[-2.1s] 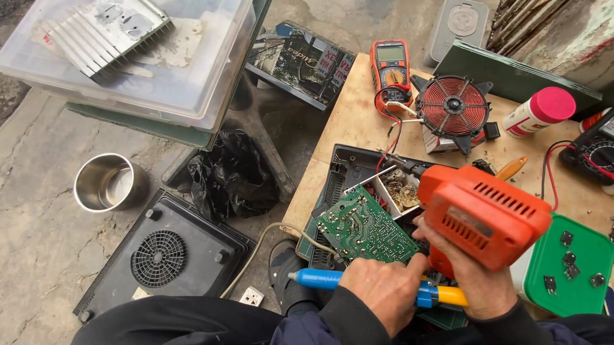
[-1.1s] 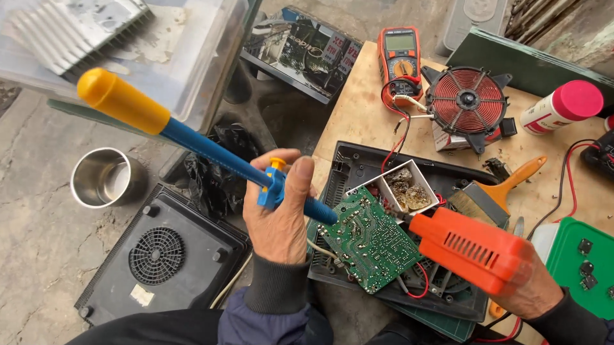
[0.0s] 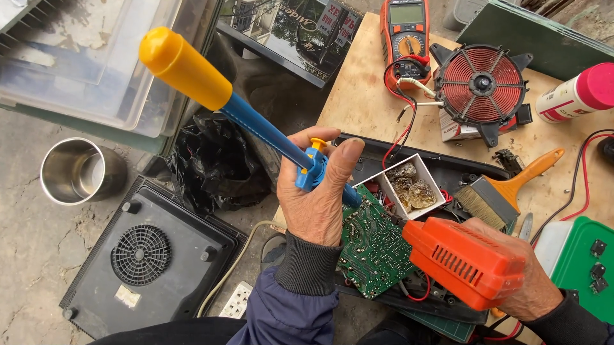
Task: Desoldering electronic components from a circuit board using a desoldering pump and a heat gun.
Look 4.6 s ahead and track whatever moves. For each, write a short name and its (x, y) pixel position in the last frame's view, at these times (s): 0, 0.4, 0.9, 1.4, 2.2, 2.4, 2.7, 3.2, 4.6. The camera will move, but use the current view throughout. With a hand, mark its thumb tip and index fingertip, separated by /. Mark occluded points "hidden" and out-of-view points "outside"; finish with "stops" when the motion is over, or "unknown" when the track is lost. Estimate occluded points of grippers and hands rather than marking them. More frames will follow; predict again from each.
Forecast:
blue and yellow desoldering pump: (280, 144) (285, 143) (336, 197) (330, 204) (331, 204) (331, 204) (330, 204) (330, 205) (312, 170)
orange soldering gun: (462, 262) (462, 266) (457, 273) (474, 267) (462, 267) (460, 264) (457, 259) (473, 249) (470, 246)
left hand: (356, 145)/(335, 134) (357, 146)/(338, 136) (346, 219)/(327, 203) (348, 225)/(325, 212) (348, 226)/(326, 212) (348, 226)/(326, 213) (348, 225)/(326, 213) (344, 227)/(325, 212) (352, 191)/(338, 193)
right hand: (442, 269)/(437, 228) (450, 258)/(437, 233) (456, 256)/(438, 231) (455, 282)/(442, 249) (425, 267)/(410, 265) (426, 265)/(409, 265) (430, 264)/(411, 268) (435, 257)/(425, 259) (431, 257)/(427, 265)

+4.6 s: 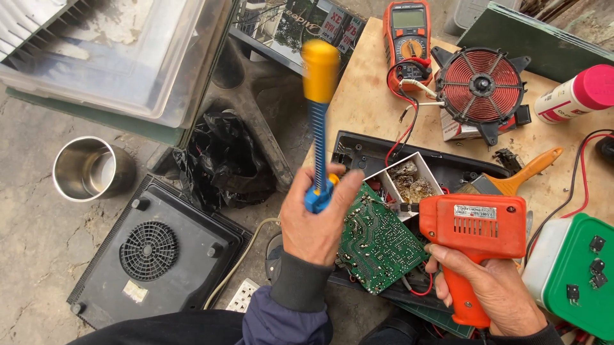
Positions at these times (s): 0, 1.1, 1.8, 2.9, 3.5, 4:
blue and yellow desoldering pump: (319, 158) (308, 111) (314, 109) (271, 154) (217, 192) (334, 226)
orange soldering gun: (470, 235) (468, 231) (469, 230) (470, 231) (531, 257) (593, 307)
left hand: (358, 177)/(344, 181) (367, 109)/(350, 110) (371, 110)/(354, 111) (328, 139)/(314, 151) (277, 177)/(271, 178) (367, 232)/(346, 222)
right hand: (433, 246)/(429, 254) (430, 246)/(433, 262) (430, 246)/(435, 266) (431, 246)/(434, 262) (483, 261)/(471, 264) (523, 300)/(521, 334)

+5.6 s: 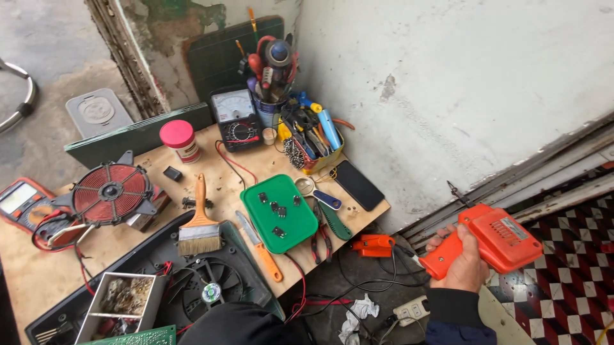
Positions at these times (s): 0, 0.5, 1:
orange soldering gun: (487, 240) (489, 242) (439, 252)
right hand: (458, 228)/(454, 229) (461, 227)/(453, 226) (412, 259)/(396, 246)

